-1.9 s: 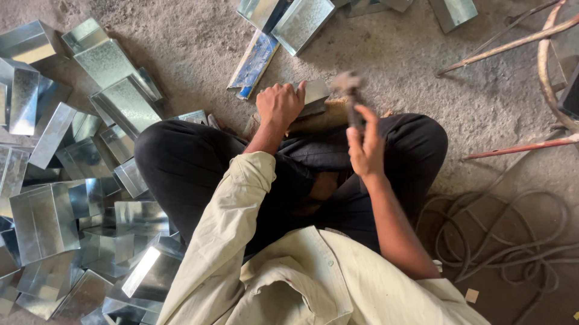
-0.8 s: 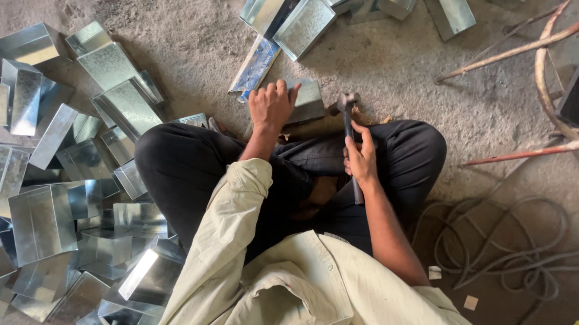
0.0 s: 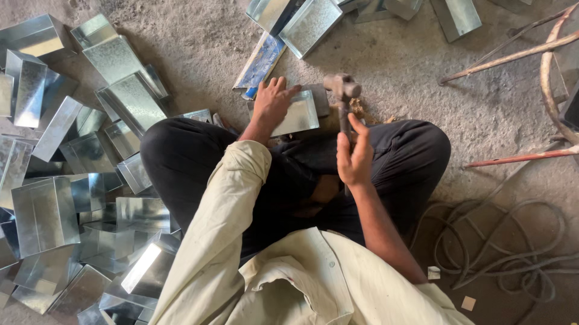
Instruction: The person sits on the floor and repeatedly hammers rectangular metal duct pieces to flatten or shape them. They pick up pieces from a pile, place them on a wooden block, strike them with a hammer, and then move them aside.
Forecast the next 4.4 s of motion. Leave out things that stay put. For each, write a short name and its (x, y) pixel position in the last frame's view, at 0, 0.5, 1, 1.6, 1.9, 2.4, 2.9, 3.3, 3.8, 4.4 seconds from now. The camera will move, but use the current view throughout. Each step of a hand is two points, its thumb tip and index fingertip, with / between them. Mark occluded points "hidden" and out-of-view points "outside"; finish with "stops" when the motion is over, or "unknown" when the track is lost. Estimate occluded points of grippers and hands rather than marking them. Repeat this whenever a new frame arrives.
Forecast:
ball-peen hammer: (344, 119) (362, 105) (362, 101) (350, 104) (327, 88) (344, 102) (365, 98) (352, 104) (353, 114) (341, 116)
rectangular sheet-metal tray: (289, 113) (283, 105) (288, 107) (309, 91) (310, 93) (295, 100) (291, 99) (290, 103) (290, 104) (281, 85)
left hand: (284, 100)/(298, 87) (292, 97)/(297, 85) (300, 97)/(300, 94) (300, 101)/(297, 84) (303, 103)/(296, 81) (301, 97)/(303, 82) (299, 94)/(300, 85) (297, 96)/(298, 87) (298, 98)/(299, 90) (310, 111)/(297, 100)
right hand: (342, 136)/(350, 117) (358, 128)/(368, 105) (360, 118)/(367, 97) (352, 123)/(359, 94) (329, 114)/(331, 82) (346, 117)/(349, 88) (361, 114)/(368, 91) (350, 114)/(354, 90) (351, 124)/(356, 102) (338, 128)/(345, 110)

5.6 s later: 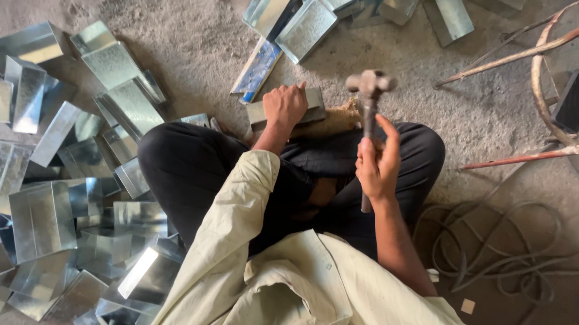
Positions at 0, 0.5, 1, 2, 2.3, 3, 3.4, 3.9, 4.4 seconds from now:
ball-peen hammer: (369, 122) (365, 130) (326, 140) (334, 125) (354, 132) (339, 121) (335, 123) (342, 137) (328, 129)
rectangular sheet-metal tray: (286, 107) (284, 107) (300, 98) (280, 108) (281, 110) (294, 115) (289, 123) (301, 27) hidden
left hand: (303, 82)/(294, 100) (302, 83)/(294, 101) (276, 91)/(284, 103) (293, 86)/(286, 103) (297, 92)/(286, 103) (275, 108)/(274, 97) (272, 118)/(271, 99) (283, 79)/(257, 58) (109, 145)/(61, 143)
right hand: (365, 144)/(375, 122) (358, 147)/(368, 126) (320, 159)/(330, 136) (338, 139)/(347, 121) (349, 140)/(358, 125) (333, 133)/(344, 119) (329, 128)/(337, 115) (338, 138)/(347, 126) (322, 138)/(332, 121)

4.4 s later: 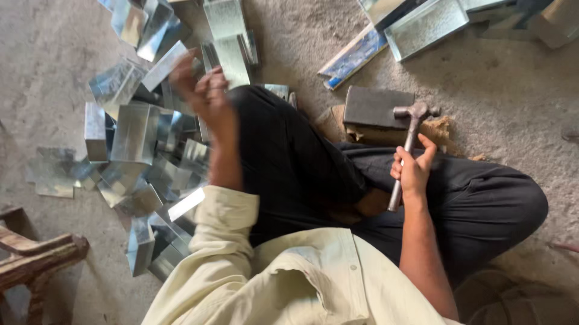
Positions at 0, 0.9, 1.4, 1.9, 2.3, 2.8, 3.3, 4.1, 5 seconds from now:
ball-peen hammer: (409, 144) (399, 147) (395, 149) (395, 152) (398, 155) (421, 142) (419, 125) (436, 125) (420, 97)
rectangular sheet-metal tray: hidden hidden hidden (207, 100) (188, 50) (363, 103) (368, 114) (377, 101) (394, 104)
left hand: (217, 77)/(186, 61) (244, 124)/(237, 121) (238, 126)/(236, 130) (179, 116)/(194, 115) (219, 82)/(195, 59) (357, 88)/(372, 80) (364, 99)/(390, 92) (392, 98)/(395, 92) (387, 109)/(393, 87)
right hand: (398, 151)/(416, 138) (389, 153)/(407, 138) (384, 154)/(404, 139) (386, 155)/(404, 141) (389, 159)/(404, 146) (401, 157)/(429, 142) (405, 132)/(435, 110) (437, 131)/(464, 107) (415, 109)/(438, 73)

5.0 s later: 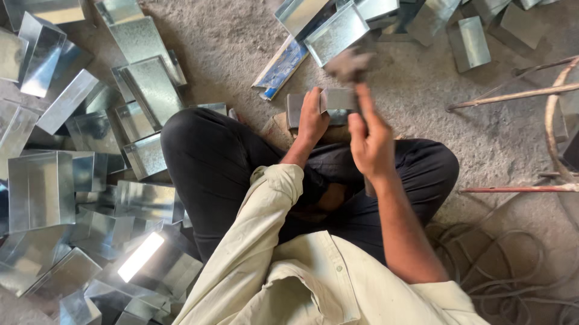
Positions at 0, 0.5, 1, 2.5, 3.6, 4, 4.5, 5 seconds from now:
ball-peen hammer: (357, 104) (362, 106) (399, 132) (396, 147) (366, 167) (370, 177) (351, 138) (385, 144)
rectangular sheet-metal tray: (327, 107) (330, 103) (310, 101) (314, 117) (348, 96) (333, 113) (335, 104) (319, 111)
left hand: (322, 112)/(323, 92) (321, 111)/(321, 90) (328, 106)/(325, 92) (335, 103)/(315, 113) (326, 85)/(328, 107) (308, 103)/(312, 121) (311, 94)/(317, 114) (334, 90)/(318, 107)
right hand: (356, 115)/(367, 80) (359, 120)/(368, 90) (395, 140)/(411, 114) (389, 158)/(406, 137) (357, 181)/(371, 159) (364, 201)/(380, 177) (348, 150)/(358, 127) (378, 160)/(395, 134)

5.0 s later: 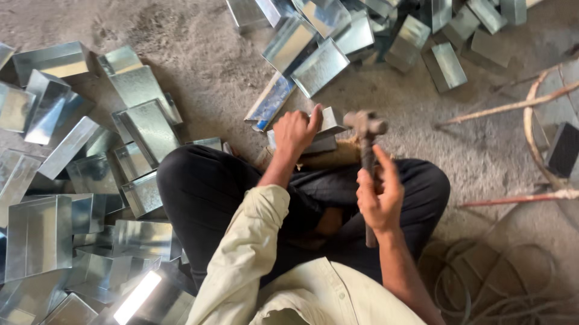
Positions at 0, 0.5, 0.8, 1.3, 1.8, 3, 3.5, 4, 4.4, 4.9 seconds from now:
ball-peen hammer: (366, 158) (369, 150) (355, 151) (359, 160) (356, 165) (366, 144) (365, 138) (373, 137) (331, 131) (370, 125)
rectangular sheet-metal tray: (305, 131) (298, 131) (297, 132) (297, 135) (285, 127) (301, 139) (302, 133) (318, 124) (318, 133) (296, 133)
left hand: (317, 110)/(304, 128) (319, 112)/(299, 127) (319, 113)/(298, 128) (321, 120)/(296, 133) (306, 133)/(305, 122) (307, 132)/(318, 120) (314, 124)/(314, 120) (306, 129)/(302, 108) (308, 131)/(303, 112) (306, 127)/(309, 115)
right hand: (362, 174)/(375, 148) (365, 159)/(374, 138) (353, 161)/(359, 137) (354, 166)/(364, 145) (353, 166)/(362, 149) (363, 154)/(375, 133) (362, 146)/(370, 124) (370, 157)/(388, 126) (332, 144)/(333, 114) (367, 143)/(381, 112)

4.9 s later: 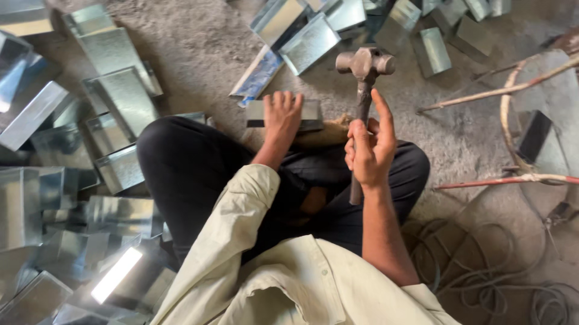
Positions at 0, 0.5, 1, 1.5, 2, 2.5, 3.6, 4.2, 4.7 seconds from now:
ball-peen hammer: (363, 107) (341, 125) (339, 131) (342, 133) (339, 144) (340, 149) (336, 146) (327, 156) (328, 149)
rectangular sheet-metal tray: (284, 115) (282, 117) (280, 101) (282, 98) (284, 116) (282, 119) (292, 54) hidden hidden
left hand: (295, 109)/(298, 97) (290, 105)/(291, 96) (304, 131)/(293, 114) (301, 124)/(294, 111) (309, 103)/(293, 114) (308, 103)/(293, 116) (286, 75)/(272, 60) (116, 162)/(91, 151) (159, 183)/(157, 181)
right hand: (359, 124)/(374, 93) (336, 129)/(343, 106) (335, 141)/(346, 123) (338, 146)/(347, 123) (335, 150)/(342, 128) (337, 156)/(344, 134) (328, 148)/(339, 129) (318, 157)/(326, 137) (319, 149)/(329, 129)

